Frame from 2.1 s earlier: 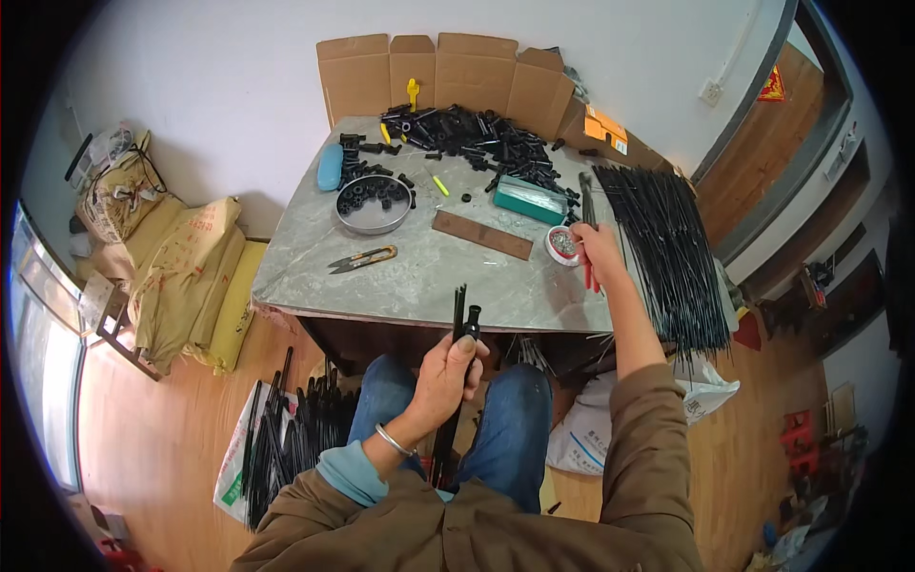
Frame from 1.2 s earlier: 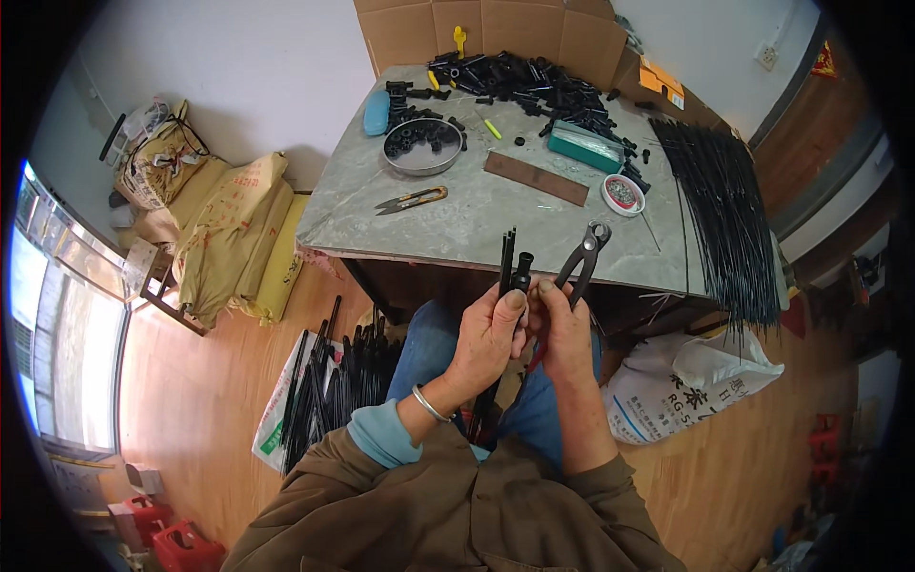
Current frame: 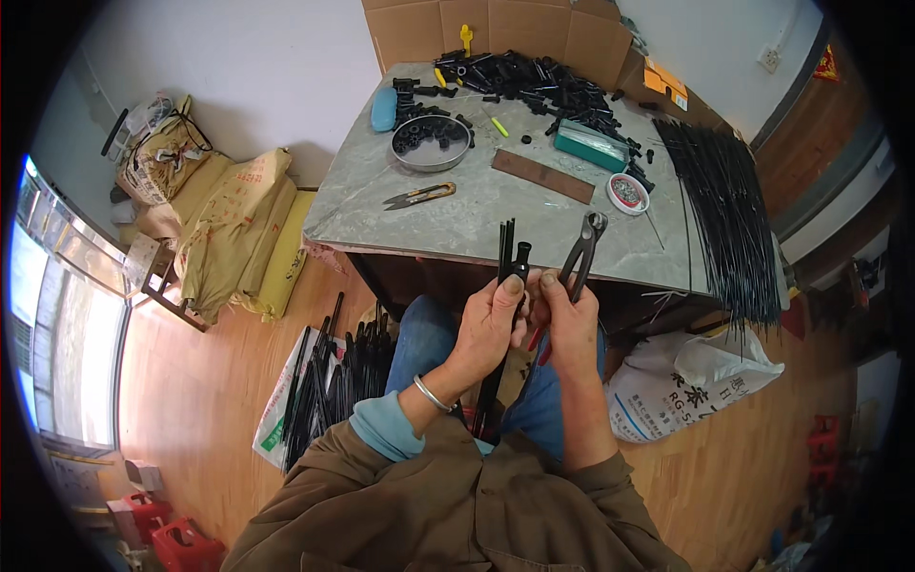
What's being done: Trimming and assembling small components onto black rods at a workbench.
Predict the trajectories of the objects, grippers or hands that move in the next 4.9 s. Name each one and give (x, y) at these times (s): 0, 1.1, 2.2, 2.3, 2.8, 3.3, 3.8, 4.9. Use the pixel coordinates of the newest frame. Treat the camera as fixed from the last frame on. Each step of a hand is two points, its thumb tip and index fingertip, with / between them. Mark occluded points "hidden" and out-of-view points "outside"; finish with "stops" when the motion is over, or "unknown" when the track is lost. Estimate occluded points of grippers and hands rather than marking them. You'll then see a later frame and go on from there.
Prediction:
red-handled end-cutting pliers: (569, 283) (562, 298) (563, 372) (559, 376) (566, 392) (574, 374) (575, 360) (579, 235)
black rib bundle with plastic runner: (499, 336) (498, 331) (485, 324) (496, 332) (501, 337) (496, 332) (500, 328) (540, 336)
left hand: (517, 276)/(535, 294) (517, 275)/(529, 288) (493, 260)/(516, 297) (513, 275)/(529, 314) (522, 280)/(532, 317) (509, 267)/(527, 307) (517, 267)/(533, 304) (414, 271)/(450, 293)
right hand: (547, 273)/(537, 285) (534, 297)/(528, 298) (547, 385)/(537, 380) (543, 390)/(532, 387) (547, 388)/(533, 400) (556, 376)/(547, 377) (550, 371)/(554, 367) (622, 342)/(602, 334)

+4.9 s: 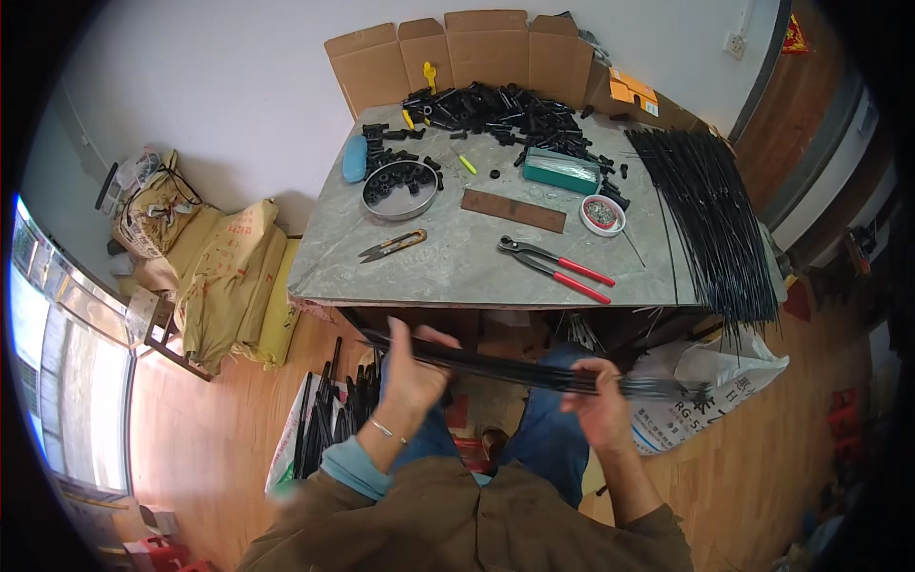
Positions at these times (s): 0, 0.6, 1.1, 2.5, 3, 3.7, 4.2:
black rib bundle with plastic runner: (522, 372) (506, 388) (486, 403) (484, 404) (480, 389) (480, 360) (487, 371)
small black plastic ring cap: hidden hidden hidden hidden hidden (429, 185) (494, 301)
left hand: (395, 318)/(431, 337) (527, 360)/(531, 343) (502, 339)/(497, 352) (521, 341)/(511, 353) (509, 322)/(502, 329) (432, 193)/(432, 191) (485, 289)/(502, 295)
right hand: (605, 369)/(586, 362) (485, 378)/(500, 370) (499, 362)/(512, 368) (508, 366)/(506, 365) (490, 354)/(488, 349) (488, 331)/(488, 333) (489, 344)/(491, 346)

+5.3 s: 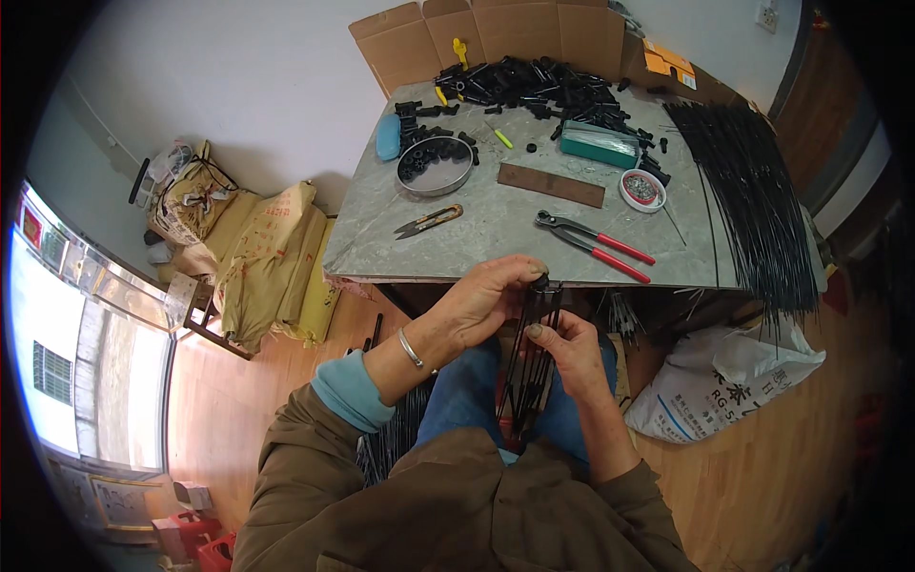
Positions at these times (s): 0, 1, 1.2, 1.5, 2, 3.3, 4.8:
small black plastic ring cap: (538, 282) (536, 288) (539, 291) (543, 291) (546, 285) (551, 316) (515, 304)
left hand: (533, 273)/(541, 272) (530, 274)/(542, 278) (532, 279)/(543, 281) (538, 280)/(547, 285) (545, 288)/(552, 276) (546, 326)/(557, 308) (528, 314)/(519, 306)

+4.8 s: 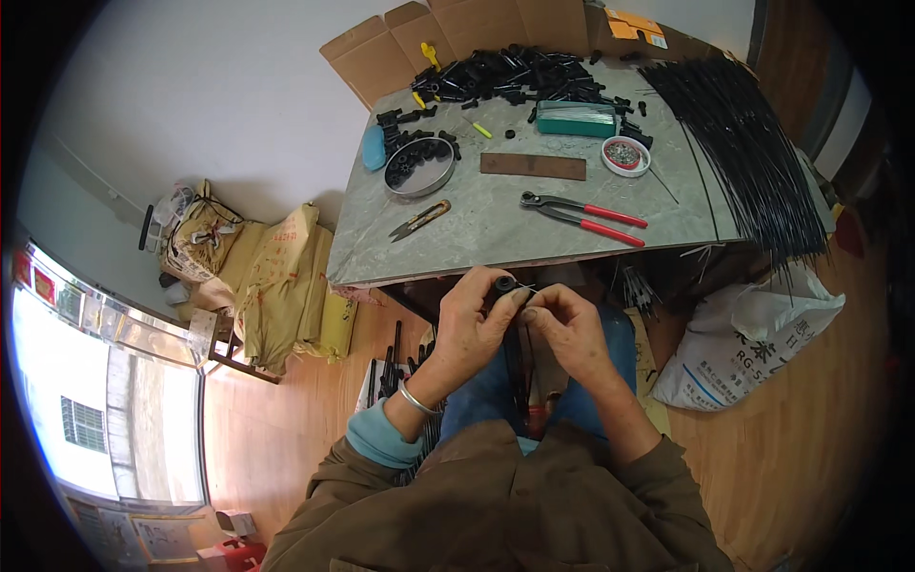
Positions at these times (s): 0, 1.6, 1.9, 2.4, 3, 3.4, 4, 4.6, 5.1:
red-handled end-cutting pliers: (582, 216) (582, 216) (583, 216) (577, 299) (571, 359) (572, 364) (583, 345) (581, 340) (579, 358)
black rib bundle with plastic runner: (518, 350) (503, 343) (492, 344) (484, 339) (493, 334) (496, 339) stops
small black plastic ring cap: (505, 285) (501, 297) (492, 300) (498, 298) (501, 304) (500, 307) hidden hidden hidden
left hand: (518, 292)/(510, 286) (485, 283)/(515, 301) (468, 280)/(514, 302) (474, 271)/(513, 293) (479, 274)/(516, 299) (479, 275)/(518, 307) (490, 289)/(524, 313) (491, 284)/(524, 314) (497, 278)/(531, 318)
right hand: (524, 311)/(531, 315) (547, 266)/(549, 273) (585, 226)/(596, 215) (607, 312)/(605, 292) (571, 388)/(564, 380) (574, 401)/(567, 396) (591, 383)/(590, 363) (583, 362)/(579, 355) (567, 370)/(565, 378)

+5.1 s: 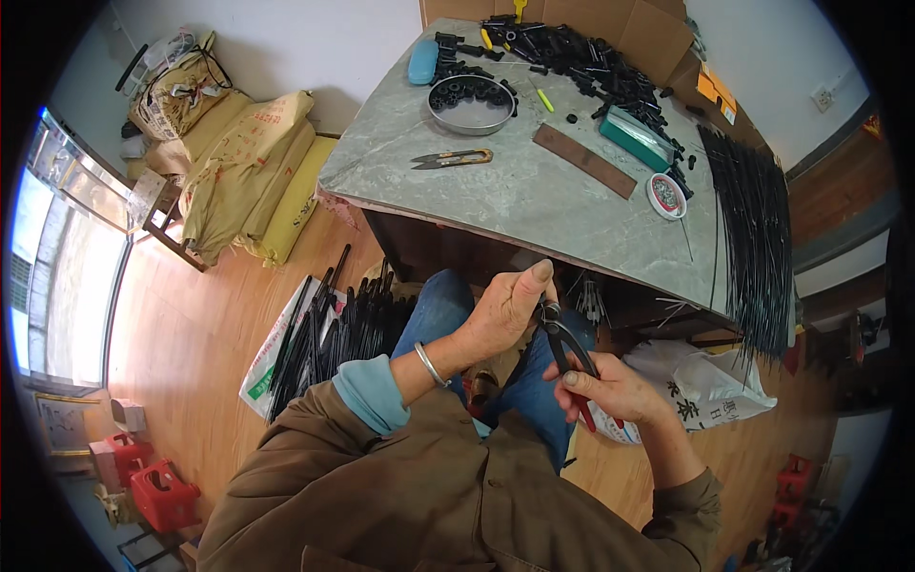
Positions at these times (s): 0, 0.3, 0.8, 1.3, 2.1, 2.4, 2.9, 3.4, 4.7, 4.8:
red-handled end-cutting pliers: (576, 368) (572, 367) (560, 350) (645, 218) (606, 268) (603, 281) (577, 288) (569, 290) (566, 297) (560, 331)
black rib bundle with plastic runner: (512, 329) (506, 331) (513, 324) (502, 290) (508, 303) (515, 319) (514, 319) (496, 323) (459, 315) (451, 315)
small black plastic ring cap: hidden hidden hidden (507, 275) (514, 280) (512, 282) (530, 282) (523, 284) (501, 283) (494, 280)
left hand: (545, 264)/(546, 312) (543, 262)/(545, 313) (528, 251)/(542, 292) (503, 239)/(529, 284) (511, 246)/(534, 291) (504, 247)/(536, 282) (525, 261)/(545, 265) (512, 261)/(544, 266) (486, 241)/(523, 285) (484, 239)/(519, 287)
right hand: (564, 377)/(552, 381) (558, 373)/(548, 383) (548, 347)/(553, 358) (641, 223)/(640, 205) (600, 269)/(601, 254) (596, 276)/(600, 268) (551, 274)/(540, 281) (542, 276)/(532, 281) (543, 297)/(534, 274) (552, 325)/(539, 308)

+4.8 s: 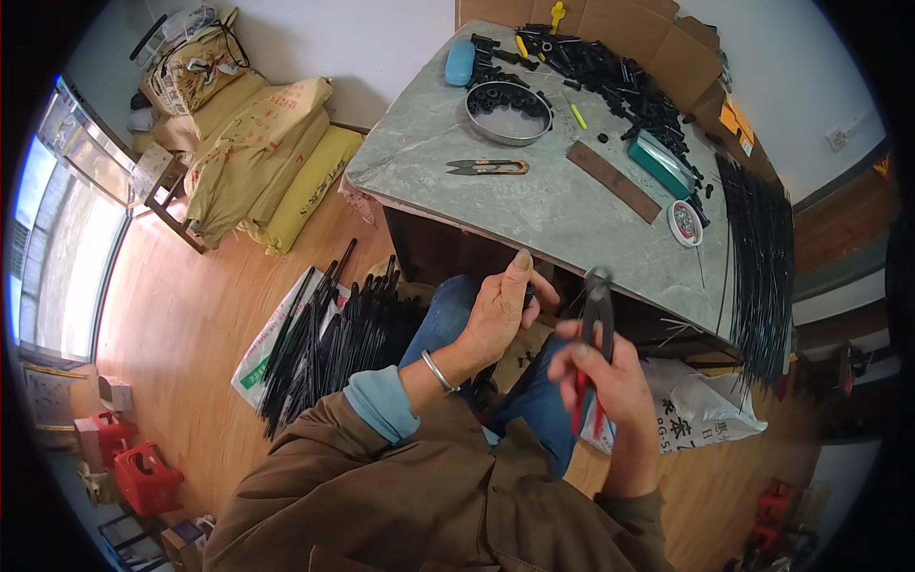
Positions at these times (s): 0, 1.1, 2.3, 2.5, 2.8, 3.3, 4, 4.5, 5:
red-handled end-cutting pliers: (593, 350) (588, 376) (647, 263) stops
black rib bundle with plastic runner: (508, 332) (539, 353) (309, 193) (316, 310) (318, 308) (325, 300) (325, 300) hidden hidden
bunch of loose thin black ribs: hidden hidden hidden hidden (767, 272) (781, 262) (786, 265) (803, 183) (738, 76)
left hand: (525, 254)/(549, 303) (555, 287)/(560, 338) (213, 82)/(259, 65) (316, 221)/(310, 214) (353, 292)/(335, 279) (388, 279)/(377, 261) (408, 283)/(402, 266) (614, 288)/(617, 288) (771, 80)/(757, 111)
right hand: (583, 343)/(569, 325) (571, 384)/(583, 377) (610, 260)/(637, 254) (652, 251)/(669, 244) (749, 263)/(768, 260) (774, 251)/(782, 253) (779, 263)/(783, 268) (786, 204)/(794, 200) (677, 249)/(670, 252)

